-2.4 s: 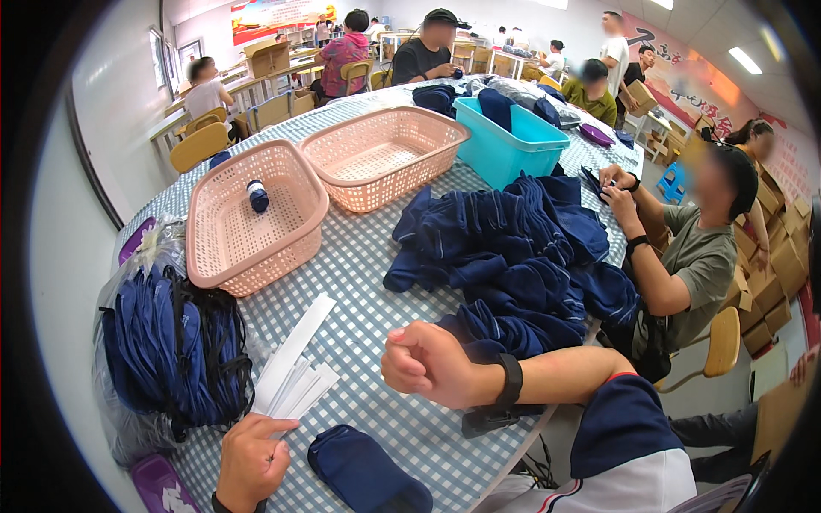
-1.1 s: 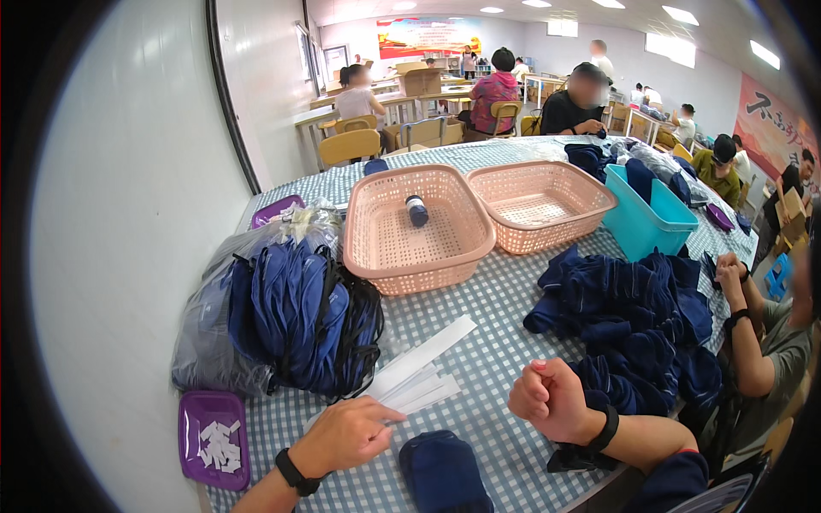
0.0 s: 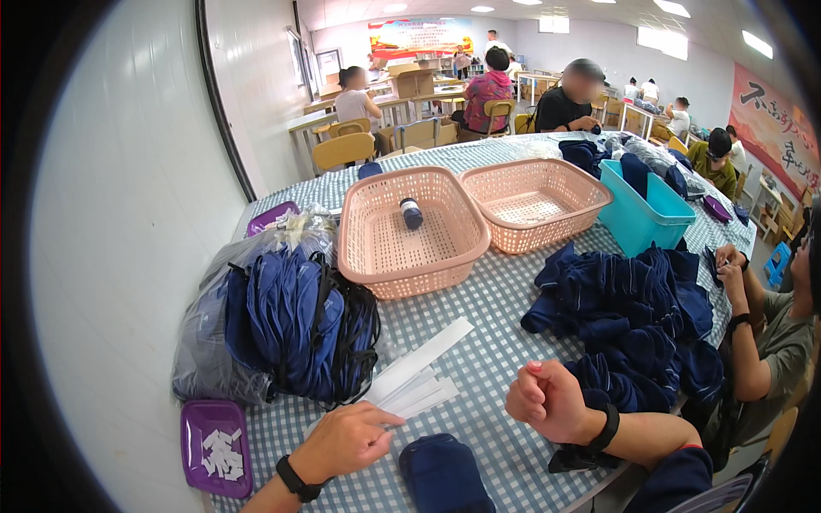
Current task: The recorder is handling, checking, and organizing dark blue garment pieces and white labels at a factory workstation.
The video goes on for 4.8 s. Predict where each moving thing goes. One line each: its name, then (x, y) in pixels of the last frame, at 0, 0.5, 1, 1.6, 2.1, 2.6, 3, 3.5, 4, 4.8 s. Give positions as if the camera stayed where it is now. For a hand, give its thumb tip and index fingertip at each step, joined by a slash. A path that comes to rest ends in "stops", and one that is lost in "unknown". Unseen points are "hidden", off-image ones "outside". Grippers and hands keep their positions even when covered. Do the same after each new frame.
left hand: (387, 436)/(377, 444) (388, 436)/(375, 445) (388, 437)/(375, 446) (387, 437)/(379, 443) (388, 437)/(375, 446) (388, 437)/(379, 444) (386, 437)/(380, 444) (388, 437)/(378, 445) (389, 439)/(391, 435) (383, 432)/(380, 392)

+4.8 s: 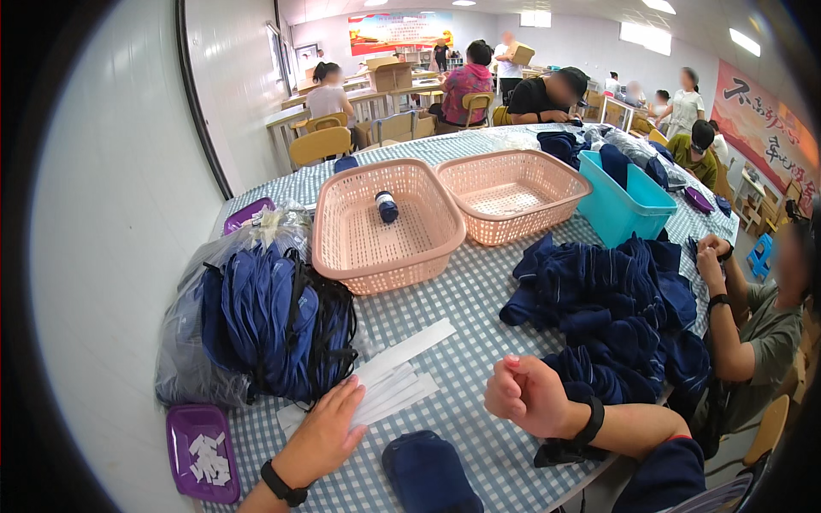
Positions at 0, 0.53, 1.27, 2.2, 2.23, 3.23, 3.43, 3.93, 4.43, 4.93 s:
white EgyptAir paper label strip: (372, 368) (375, 378) (385, 385) (386, 398) (386, 397) (383, 394) (384, 394) (387, 392) (378, 397) (451, 401)
stack of white paper label strips: (378, 398) (371, 400) (377, 405) (375, 414) (375, 413) (359, 409) stops
left hand: (365, 431)/(360, 390) (361, 427)/(346, 379) (360, 427)/(358, 388) (361, 431)/(352, 397) (362, 431)/(352, 396) (360, 428)/(349, 399) (360, 428)/(349, 399) (357, 423)/(350, 396) (357, 421)/(346, 390) (377, 438)/(387, 427)

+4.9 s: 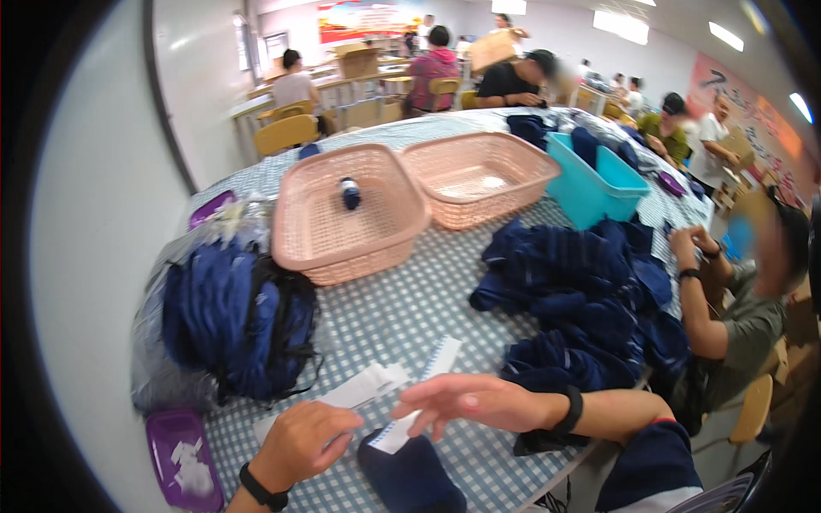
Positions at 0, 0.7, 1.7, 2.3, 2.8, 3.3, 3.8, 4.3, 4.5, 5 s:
white EgyptAir paper label strip: (418, 395) (418, 395) (405, 450) (396, 439) (395, 433) (393, 431) (397, 432) (397, 432) (398, 434) (410, 435)
left hand: (349, 436)/(357, 424) (354, 476)/(384, 449) (377, 450)/(388, 443) (386, 448)/(396, 448) (390, 448)/(401, 446) unknown
right hand: (463, 397)/(403, 393) (423, 402)/(391, 412) (471, 422)/(424, 454) (466, 443)/(424, 464) (467, 463)/(430, 472) (466, 467)/(429, 474) (472, 476)/(427, 472) stops

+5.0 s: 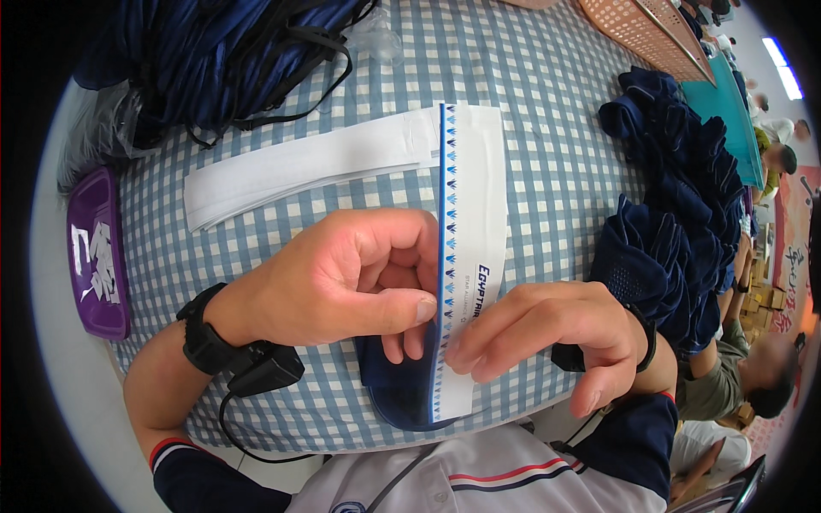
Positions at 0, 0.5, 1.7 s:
white EgyptAir paper label strip: (471, 267) (468, 260) (450, 270)
left hand: (432, 305)/(443, 290) (432, 308)/(443, 289) (414, 309)/(434, 281)

